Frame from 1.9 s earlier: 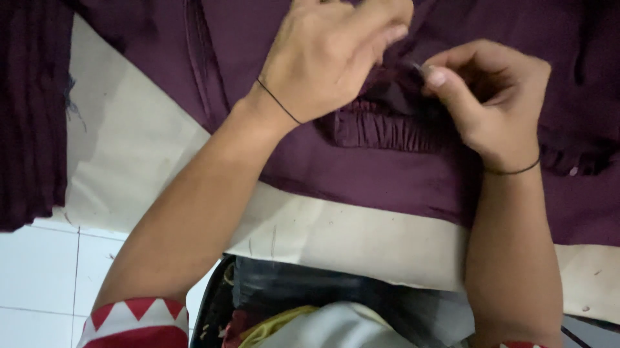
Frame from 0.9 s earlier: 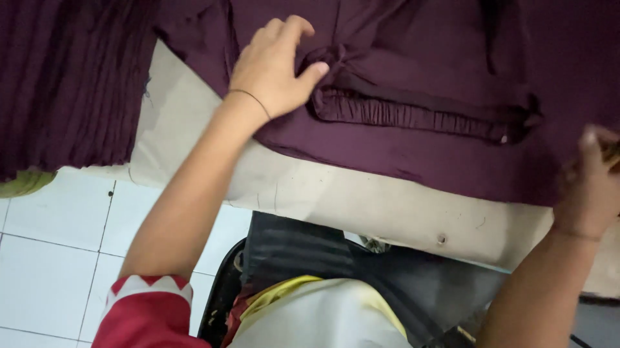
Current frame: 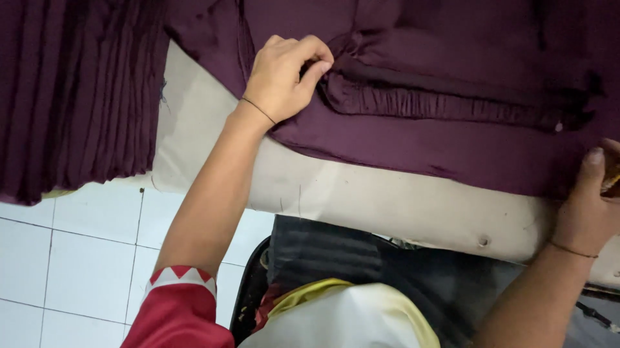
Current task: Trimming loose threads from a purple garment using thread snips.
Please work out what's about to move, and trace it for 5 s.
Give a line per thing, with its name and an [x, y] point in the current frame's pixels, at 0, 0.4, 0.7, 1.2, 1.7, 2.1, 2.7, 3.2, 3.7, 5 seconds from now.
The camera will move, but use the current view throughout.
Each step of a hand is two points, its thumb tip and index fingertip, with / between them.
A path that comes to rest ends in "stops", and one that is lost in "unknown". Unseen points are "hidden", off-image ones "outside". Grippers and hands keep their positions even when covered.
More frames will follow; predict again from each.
yellow-handled thread snips: [610, 181] [570, 149] [420, 66] [430, 62] [441, 59] [444, 61] [447, 61] [445, 64] [447, 63] [386, 93]
purple garment with elastic waistband: [417, 87] [398, 89] [381, 86] [383, 90] [378, 95] [382, 100] [382, 100] [383, 101] [384, 103] [369, 113]
left hand: [325, 63]/[327, 66] [323, 41]/[324, 44] [307, 43]/[308, 40] [349, 77]/[349, 67] [336, 92]/[336, 62] [344, 84]/[349, 68] [340, 76]/[337, 75] [342, 68]/[341, 75] [346, 87]/[346, 78] [348, 63]/[350, 74]
right hand: [598, 155]/[602, 145] [532, 110]/[536, 100] [402, 69]/[411, 47] [403, 64]/[415, 43] [407, 60]/[420, 42] [410, 60]/[421, 43] [412, 59]/[424, 45] [412, 60]/[427, 52] [411, 60]/[442, 73] [371, 92]/[382, 84]

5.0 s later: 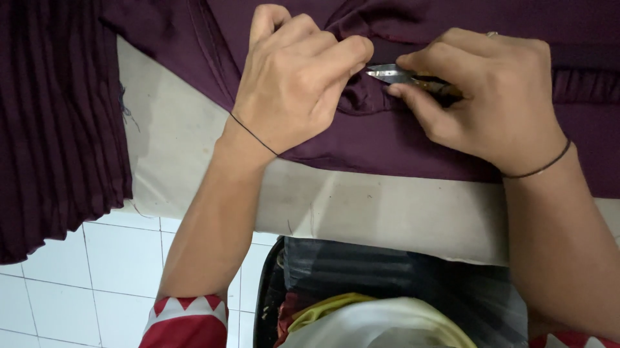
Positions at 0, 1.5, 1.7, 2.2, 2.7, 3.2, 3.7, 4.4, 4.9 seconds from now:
yellow-handled thread snips: [412, 79] hidden outside outside outside outside outside outside outside
purple garment with elastic waistband: [387, 97] [470, 69] [470, 69] [522, 56] [524, 28] [540, 10] [518, 27] [546, 35] [519, 25]
left hand: [353, 47]/[357, 61] [216, 172]/[213, 187] [275, 110]/[257, 64] [320, 48]/[308, 35] [320, 120]/[320, 84] [309, 125]/[341, 106] [308, 171]/[327, 131] [325, 0]/[324, 10] outside
right hand: [390, 80]/[405, 65] outside outside outside outside outside outside outside outside

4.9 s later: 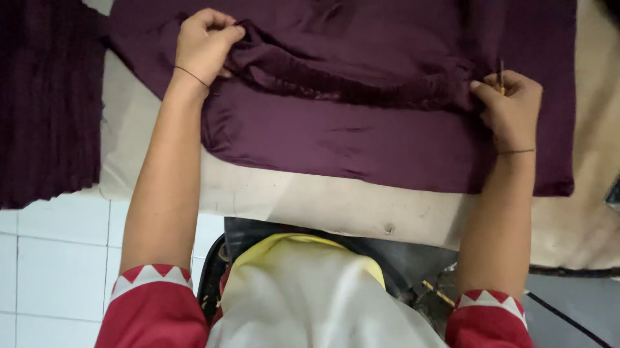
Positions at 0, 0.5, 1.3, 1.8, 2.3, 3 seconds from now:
yellow-handled thread snips: [502, 82] [513, 79] [316, 52] [286, 87] [288, 85] [437, 151]
purple garment with elastic waistband: [358, 87] [359, 96] [352, 104] stops
left hand: [236, 29]/[235, 26] [283, 82]/[284, 59] [261, 77]/[263, 74] [252, 64]/[259, 69] [252, 66]/[258, 70] [266, 152]/[261, 154]
right hand: [473, 82]/[484, 88] [504, 75]/[512, 73] [313, 61]/[314, 42] [276, 91]/[284, 82] [279, 86]/[286, 83] [409, 139]/[417, 117]

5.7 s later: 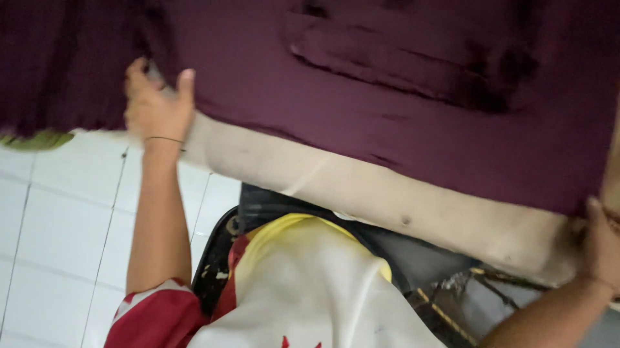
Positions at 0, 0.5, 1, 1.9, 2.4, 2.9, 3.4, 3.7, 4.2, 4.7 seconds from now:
yellow-handled thread snips: hidden hidden hidden [436, 186] [439, 171] [410, 160] [419, 169] [413, 170] [479, 174] [445, 168]
purple garment with elastic waistband: [387, 82] [401, 88] [363, 97] [330, 109] [336, 114] [333, 118] [356, 125] [354, 127] [389, 150] [389, 150]
left hand: [186, 75]/[141, 61] [180, 106]/[154, 97] [170, 158]/[143, 133] [164, 139]/[167, 149] [170, 133]/[167, 124] [181, 127]/[166, 121] [341, 172]/[347, 132] [354, 166]/[371, 158] [363, 161]/[369, 161] [379, 167]/[386, 157]
right hand: [591, 204]/[584, 211] [605, 205]/[615, 212] unknown

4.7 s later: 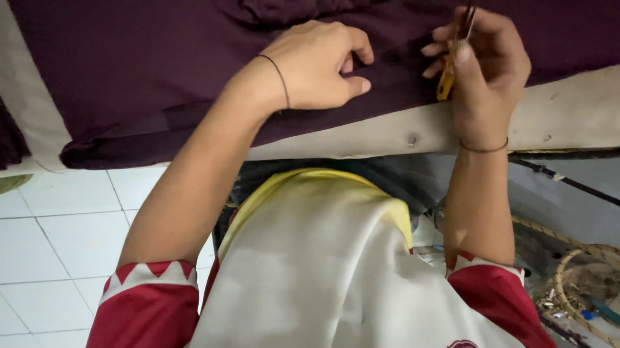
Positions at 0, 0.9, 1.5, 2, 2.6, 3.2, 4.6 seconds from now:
yellow-handled thread snips: [455, 56] [467, 83] [449, 79] [452, 54] [422, 56] [452, 45] [415, 66]
purple garment with elastic waistband: [378, 58] [362, 77] [356, 76] [358, 75] [348, 81] [349, 77] [337, 86]
left hand: [361, 86]/[368, 66] [371, 66]/[401, 71] [370, 64]/[413, 68] [370, 63]/[412, 63] [368, 60]/[410, 61] [367, 56]/[395, 59] [364, 66]/[381, 68]
right hand: [459, 47]/[461, 20] [450, 84]/[467, 61] [434, 75]/[443, 63] [458, 52]/[459, 43] [444, 47]/[430, 48] [458, 40]/[460, 38] [425, 63]/[423, 54]

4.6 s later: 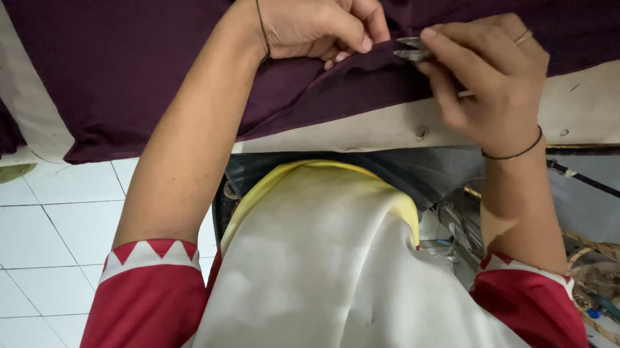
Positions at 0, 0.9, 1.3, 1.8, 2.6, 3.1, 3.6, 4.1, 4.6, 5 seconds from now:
yellow-handled thread snips: [417, 50] [406, 49] [398, 52] [433, 37] [407, 41] [372, 51] [353, 55] [348, 58] [328, 57] [321, 59]
purple garment with elastic waistband: [334, 72] [327, 77] [328, 77] [324, 75] [335, 76] [317, 78] [311, 77] [302, 83] [293, 83] [290, 84]
left hand: [362, 50]/[380, 52] [374, 48]/[376, 46] [377, 47]/[377, 46] [375, 42]/[376, 43] [328, 69]/[348, 60] [318, 61]/[347, 57] [319, 62]/[347, 55] [306, 71]/[325, 61] [296, 65]/[322, 56] [298, 67]/[324, 57]
right hand: [427, 47]/[425, 37] [416, 45]/[411, 35] [406, 47]/[402, 41] [416, 39]/[429, 2] [401, 46]/[413, 9] [369, 51]/[373, 38] [355, 51]/[356, 45] [349, 57]/[352, 43] [330, 55]/[330, 43] [325, 55]/[324, 47]

